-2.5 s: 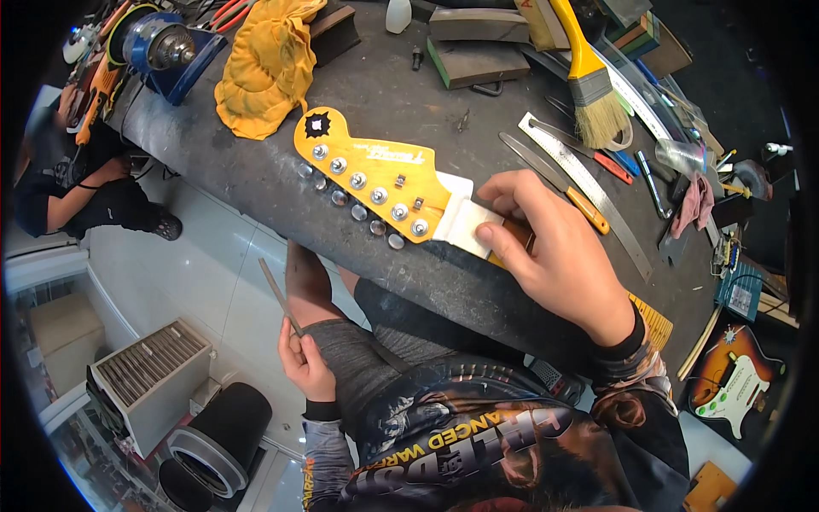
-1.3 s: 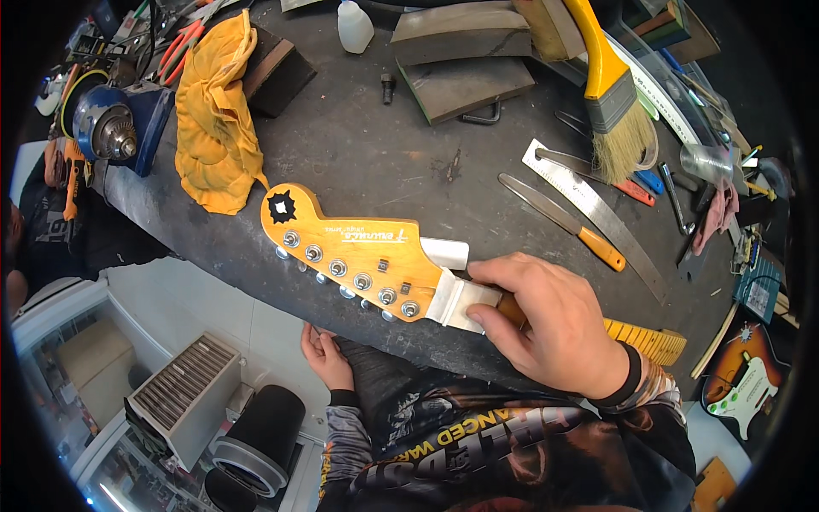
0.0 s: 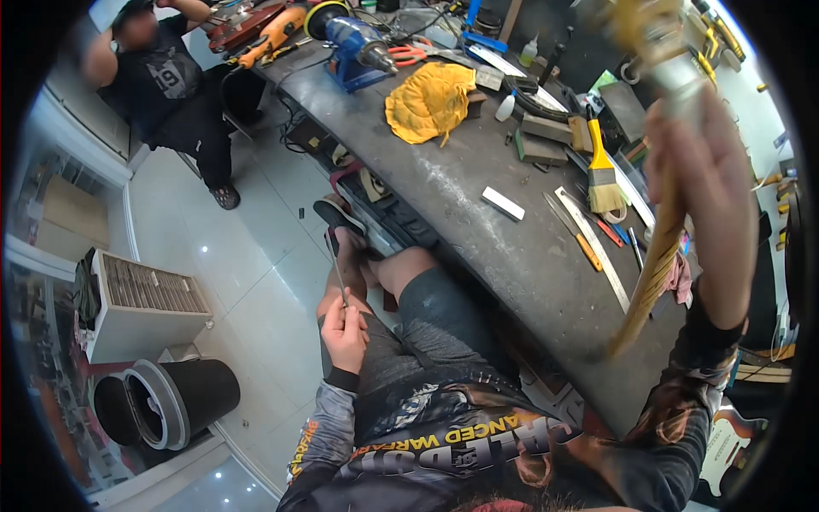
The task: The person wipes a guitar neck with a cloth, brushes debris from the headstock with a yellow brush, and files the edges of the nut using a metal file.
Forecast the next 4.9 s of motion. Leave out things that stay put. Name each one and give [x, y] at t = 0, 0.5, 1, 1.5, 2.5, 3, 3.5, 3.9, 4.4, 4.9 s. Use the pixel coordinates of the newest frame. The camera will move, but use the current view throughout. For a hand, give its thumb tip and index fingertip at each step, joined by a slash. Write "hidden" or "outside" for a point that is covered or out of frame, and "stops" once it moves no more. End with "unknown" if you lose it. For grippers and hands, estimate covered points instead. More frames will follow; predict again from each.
yellow maple guitar neck: [671, 198] [625, 153] [567, 188] [507, 229] [504, 213] stops
large metal file: [338, 271] [361, 92] [453, 73] [425, 87] [403, 86] [519, 268] [523, 283] [537, 266] [538, 264] [520, 283]
left hand: [351, 303]/[346, 284] [407, 176]/[403, 131] [457, 126]/[460, 112] [423, 135]/[423, 119] [414, 142]/[401, 116] [484, 322]/[495, 293] [487, 335]/[507, 308] [497, 326]/[519, 299] [498, 323]/[519, 294] [481, 336]/[503, 310]
right hand: [666, 119]/[647, 97] [759, 156]/[723, 117] [675, 221]/[660, 203] [565, 262]/[530, 244] [558, 274]/[578, 242] [565, 291]/[566, 254] [565, 295]/[561, 256] [564, 298]/[558, 262] [564, 296]/[560, 260] [564, 289]/[564, 251]

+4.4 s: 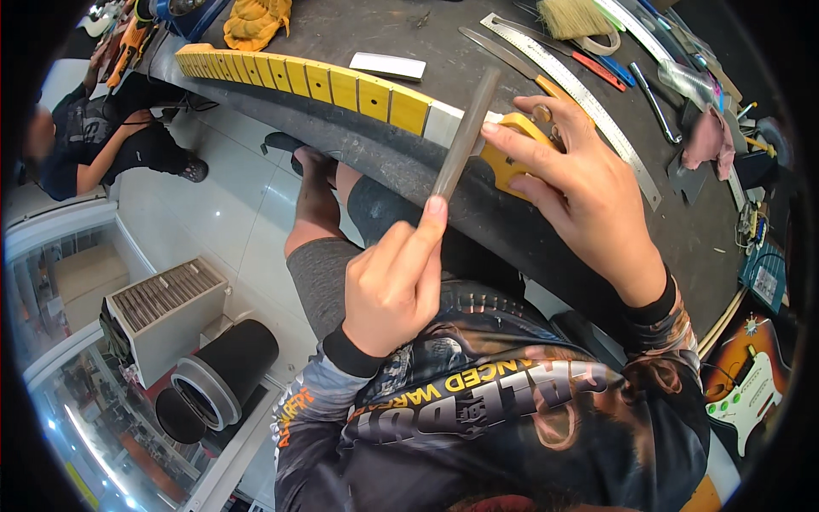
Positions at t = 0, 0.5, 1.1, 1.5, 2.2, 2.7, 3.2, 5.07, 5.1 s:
yellow maple guitar neck: [375, 100] [382, 91] [376, 99] [378, 91] [384, 86] [375, 101] [384, 82] stops
large metal file: [466, 138] [450, 171] [479, 105] [426, 93] [462, 163] [484, 95] [443, 147] [463, 154] [465, 151]
left hand: [428, 238]/[438, 194] [416, 257]/[425, 222] [441, 215]/[460, 160] [405, 218]/[406, 172] [422, 249]/[433, 217] [449, 197]/[466, 150] [417, 241]/[421, 200] [426, 248]/[438, 203] [427, 247]/[440, 201]
right hand: [526, 179]/[492, 127] [524, 168]/[495, 110] [528, 179]/[491, 126] [532, 171]/[497, 115] [526, 164]/[500, 106] [530, 179]/[493, 127] [530, 162]/[501, 102] stops

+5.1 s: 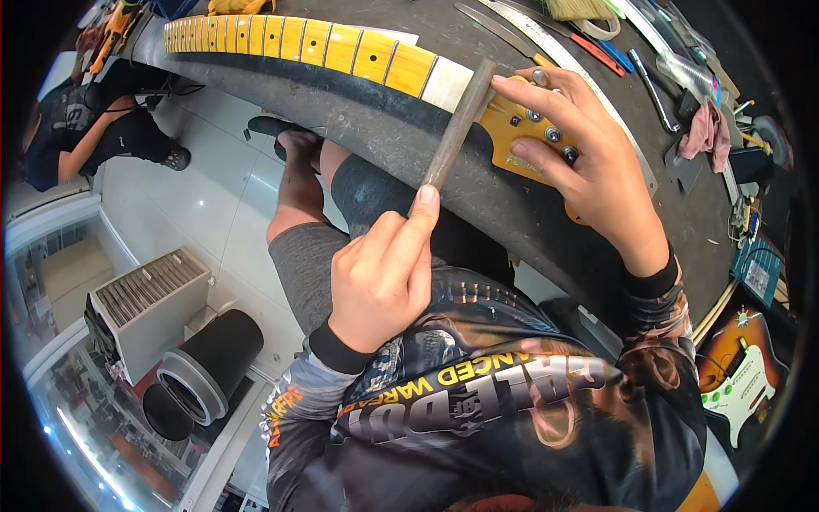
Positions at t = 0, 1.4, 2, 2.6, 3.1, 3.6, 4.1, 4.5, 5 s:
yellow maple guitar neck: [374, 58] [376, 57] [362, 71] [372, 58] [359, 76] [356, 98] [358, 89] [353, 98] [358, 110]
large metal file: [459, 128] [455, 135] [452, 52] [453, 132] [470, 87] [342, 25] outside outside hidden
left hand: [417, 229]/[433, 180] [413, 232]/[426, 185] [415, 173]/[428, 122] [412, 232]/[423, 186] [420, 200]/[443, 151] [327, 173]/[298, 112] [302, 81]/[285, 24] outside outside
right hand: [522, 143]/[499, 79] [525, 141]/[500, 78] [529, 156]/[490, 97] [525, 145]/[502, 79] [524, 161]/[485, 106] [518, 196]/[469, 152] [517, 181]/[468, 126] [502, 196]/[497, 122] [509, 190]/[500, 125]

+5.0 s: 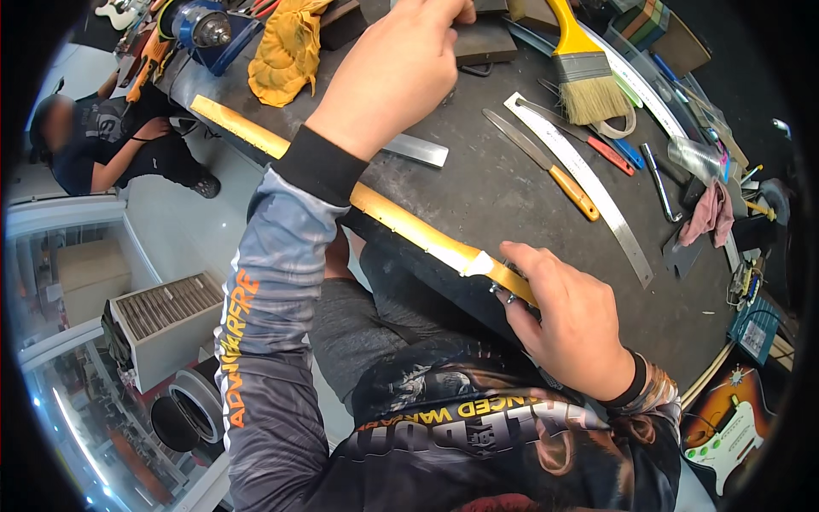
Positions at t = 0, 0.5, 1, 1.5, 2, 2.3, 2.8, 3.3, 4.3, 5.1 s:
yellow maple guitar neck: [390, 218] [404, 231] [403, 238] [404, 237] [407, 232] [425, 238] [398, 214] [389, 205] [379, 130] [353, 227]
left hand: [450, 33]/[464, 12] [483, 45]/[472, 36] outside outside [394, 45]/outside [396, 212]/[419, 202] [436, 278]/[457, 272] [455, 269]/[461, 246] [367, 196]/[372, 164] [181, 312]/[173, 257]
right hand: [512, 293]/[510, 246] [516, 301]/[511, 246] [520, 307]/[511, 247] [522, 306]/[514, 246] [518, 294]/[516, 242] [516, 293]/[515, 242] [516, 290]/[515, 240] [515, 289]/[515, 241] [449, 445]/[437, 455] [478, 377]/[520, 335]

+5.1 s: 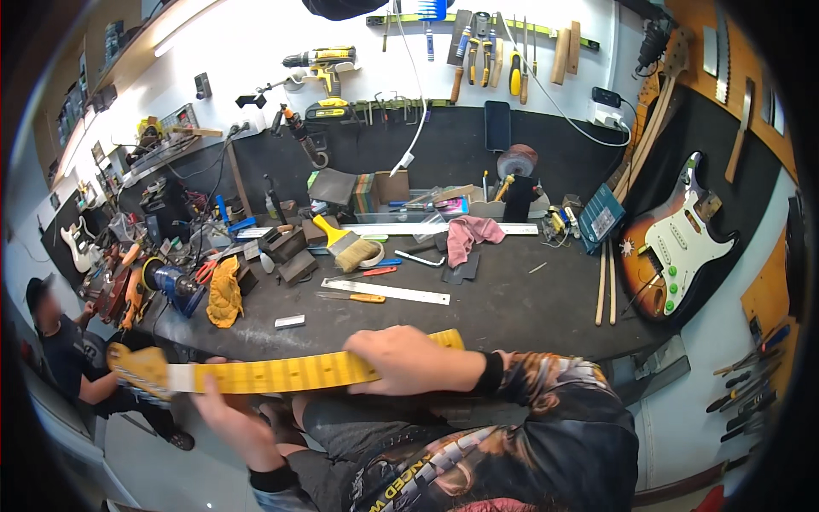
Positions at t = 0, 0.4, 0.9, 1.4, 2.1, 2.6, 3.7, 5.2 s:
yellow maple guitar neck: [282, 375] [374, 358] [368, 360] [372, 367] [372, 367] [372, 367] [373, 365] [378, 384]
slim flat needle file: [535, 46] [535, 46] [535, 46] [535, 46] [534, 51] hidden [280, 343] [308, 351]
left hand: [200, 372]/[195, 358] [308, 362]/[319, 363] [307, 356]/[318, 363] [276, 385]/[285, 389] [290, 429]/[292, 429] [295, 427]/[297, 428] [282, 370]/[284, 356] [298, 380]/[301, 361]
right hand: [357, 388]/[353, 349] [434, 361]/[435, 334] [431, 347]/[435, 322] [522, 77]/[539, 70] [532, 59]/[542, 57] [497, 116]/[491, 121] [331, 362]/[304, 349] [335, 366]/[310, 354]

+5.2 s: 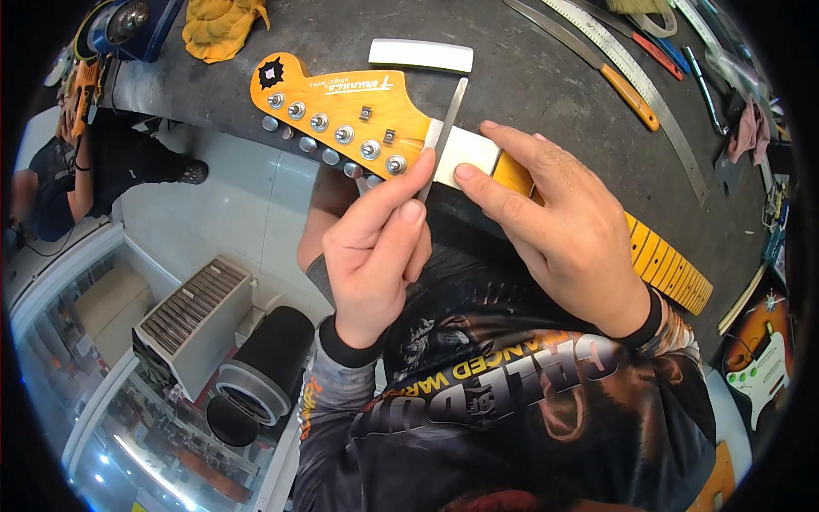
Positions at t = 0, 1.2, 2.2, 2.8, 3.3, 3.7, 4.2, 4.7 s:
slim flat needle file: [444, 134] [422, 182] [432, 163] [446, 129] [444, 150] [410, 203] [423, 199] [446, 132]
left hand: [409, 212]/[421, 157] [398, 249]/[410, 194] [399, 240]/[410, 185] [404, 230]/[416, 175] [410, 233]/[419, 180] [381, 268]/[388, 219] [394, 262]/[404, 212] [409, 224]/[422, 172]
right hand: [504, 206]/[464, 171] [500, 208]/[462, 170] [501, 206]/[462, 170] [499, 201]/[448, 162] [498, 203]/[456, 163] [502, 200]/[457, 164] [504, 198]/[448, 161] [509, 194]/[447, 160]

